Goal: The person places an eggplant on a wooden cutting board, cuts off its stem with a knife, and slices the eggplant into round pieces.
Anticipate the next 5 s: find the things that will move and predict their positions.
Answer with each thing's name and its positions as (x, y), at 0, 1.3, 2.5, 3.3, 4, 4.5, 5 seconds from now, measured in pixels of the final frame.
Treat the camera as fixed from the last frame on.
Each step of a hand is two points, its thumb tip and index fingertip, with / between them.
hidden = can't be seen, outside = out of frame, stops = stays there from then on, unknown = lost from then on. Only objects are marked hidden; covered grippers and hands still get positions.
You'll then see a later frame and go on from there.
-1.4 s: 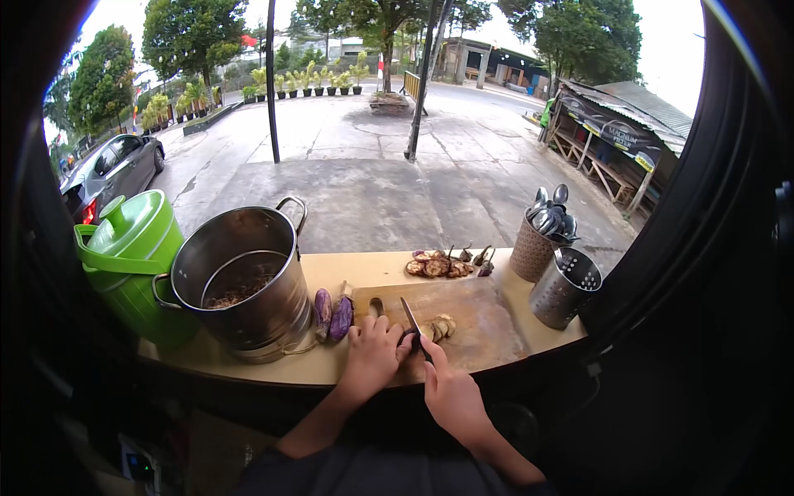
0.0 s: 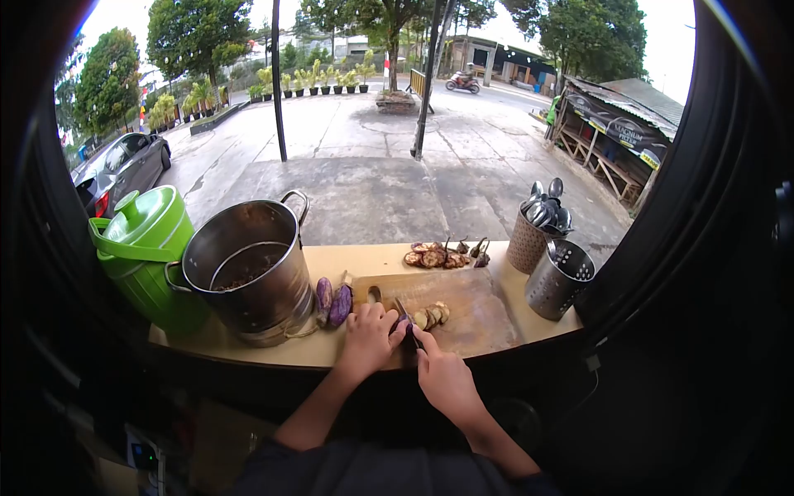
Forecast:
kitchen knife with dark handle: (408, 324) (415, 329) (398, 304) (404, 324) (408, 332) stops
left hand: (404, 326)/(392, 324) (400, 326)/(384, 320) (402, 326)/(392, 322) (402, 325)/(391, 325) (402, 325)/(403, 314) (403, 327)/(408, 315) (402, 326)/(410, 311)
right hand: (418, 354)/(418, 330) (430, 368)/(427, 338) (409, 330)/(409, 309) (412, 355)/(414, 329) (418, 367)/(419, 343) (418, 364)/(421, 346) (415, 359)/(418, 343)

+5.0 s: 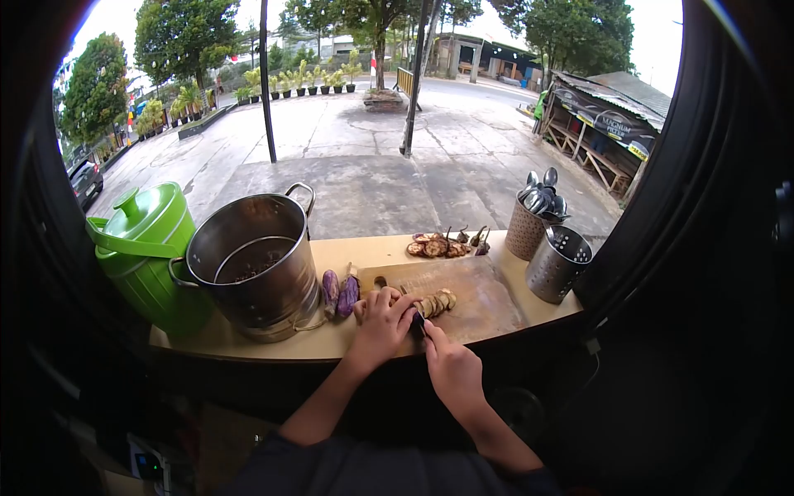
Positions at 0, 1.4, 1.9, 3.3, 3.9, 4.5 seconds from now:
kitchen knife with dark handle: (419, 324) (420, 319) (416, 308) (415, 308) (413, 313) (419, 323)
left hand: (412, 313)/(418, 298) (408, 316)/(395, 312) (408, 319)/(396, 314) (411, 318)/(399, 315) (411, 319)/(398, 312) (410, 318)/(416, 307)
right hand: (427, 345)/(429, 329) (435, 362)/(436, 336) (430, 343)/(431, 323) (425, 350)/(427, 325) (424, 348)/(425, 326) (428, 358)/(428, 338)

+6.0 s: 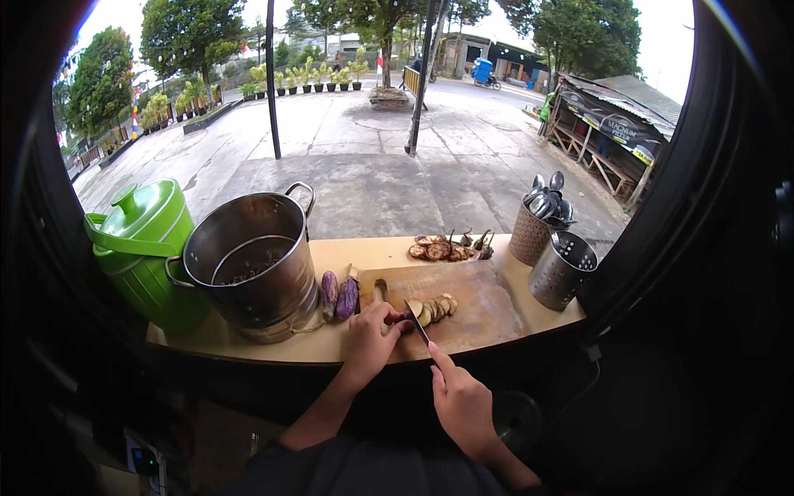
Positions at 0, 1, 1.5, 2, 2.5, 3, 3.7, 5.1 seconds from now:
kitchen knife with dark handle: (419, 327) (407, 298) (417, 324) (404, 303) (416, 331) (417, 324) stops
left hand: (407, 323)/(395, 321) (404, 322)/(392, 320) (408, 324)/(396, 323) (403, 322)/(394, 319) (408, 323)/(395, 319) (407, 324)/(401, 313) (406, 324)/(403, 304) (406, 323)/(396, 312)
right hand: (435, 373)/(434, 347) (416, 338)/(417, 316) (428, 373)/(433, 344) (414, 339)/(415, 316) (432, 372)/(431, 348) (425, 360)/(425, 336) (420, 354)/(420, 330) (435, 357)/(436, 333)

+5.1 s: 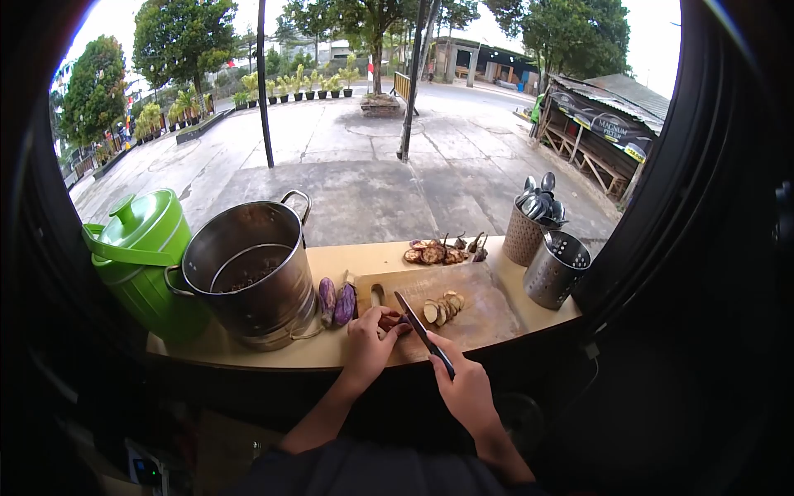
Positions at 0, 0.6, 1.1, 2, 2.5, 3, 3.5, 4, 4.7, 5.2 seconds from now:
kitchen knife with dark handle: (416, 325) (417, 329) (417, 330) (401, 298) (407, 308) (417, 332) (406, 315) (406, 320) (410, 326) (426, 321)
left hand: (404, 326)/(394, 316) (404, 325)/(395, 322) (400, 325)/(393, 321) (401, 326)/(393, 322) (404, 326)/(395, 323) (404, 326)/(395, 324) (404, 325)/(395, 324) (403, 327)/(394, 322) (404, 326)/(394, 320) (419, 319)/(411, 311)
right hand: (433, 359)/(434, 335) (432, 369)/(433, 341) (433, 374)/(433, 347) (410, 335)/(412, 312) (418, 352)/(420, 326) (429, 375)/(432, 346) (415, 355)/(418, 329) (417, 353)/(417, 330) (421, 358)/(422, 336) (437, 351)/(439, 332)

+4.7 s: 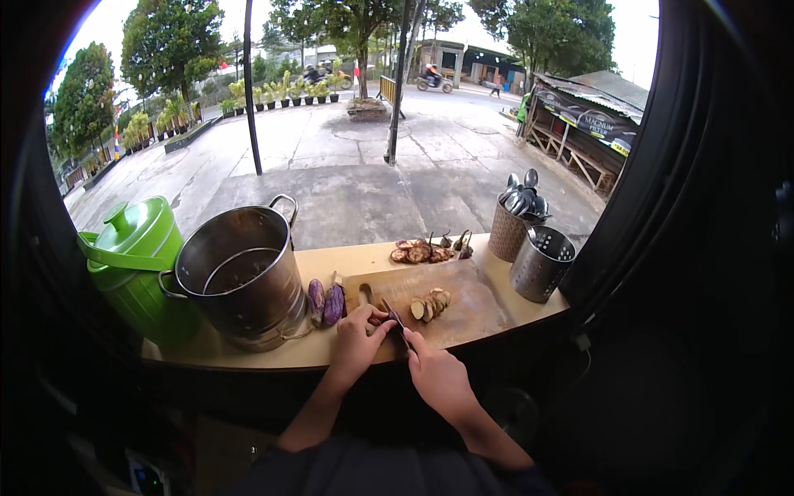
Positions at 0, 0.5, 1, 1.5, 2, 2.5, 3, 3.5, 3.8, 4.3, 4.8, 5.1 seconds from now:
kitchen knife with dark handle: (397, 322) (413, 317) (411, 316) (416, 323) (419, 321) (416, 312) (416, 314) (413, 313) (410, 308) (401, 297) (414, 316) (409, 308)
partly sliced purple eggplant: (387, 320) (397, 312) (397, 312) (399, 311) (402, 310) (397, 310) stops
left hand: (392, 323)/(382, 317) (406, 316)/(398, 308) (404, 317)/(396, 311) (406, 316)/(401, 304) (406, 314)/(409, 298) (405, 315)/(395, 302) (404, 318)/(391, 316) stops
right hand: (410, 354)/(409, 331) (425, 346)/(426, 327) (423, 345)/(423, 329) (426, 339)/(427, 323) (427, 343)/(427, 325) (432, 345)/(430, 321) (435, 347)/(430, 323) (432, 351)/(428, 325) (430, 344)/(425, 321) (414, 329)/(411, 306) (432, 355)/(429, 330) (426, 347)/(423, 320)

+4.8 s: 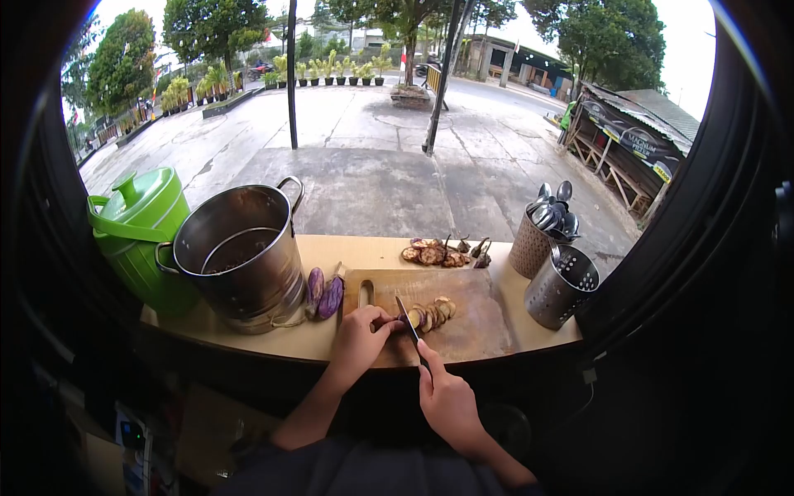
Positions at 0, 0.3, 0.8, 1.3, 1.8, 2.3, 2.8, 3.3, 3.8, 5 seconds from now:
kitchen knife with dark handle: (409, 326) (405, 317) (402, 311) (416, 339) (405, 321) (398, 306) (405, 320) (403, 319) (395, 304) (421, 324)
right hand: (420, 372)/(422, 344) (416, 362)/(419, 332) (413, 351)/(416, 325) (433, 384)/(432, 356) (420, 360)/(419, 334) (410, 339)/(409, 315) (421, 364)/(420, 337) (420, 359)/(419, 332) (408, 340)/(407, 312) (441, 367)/(439, 340)

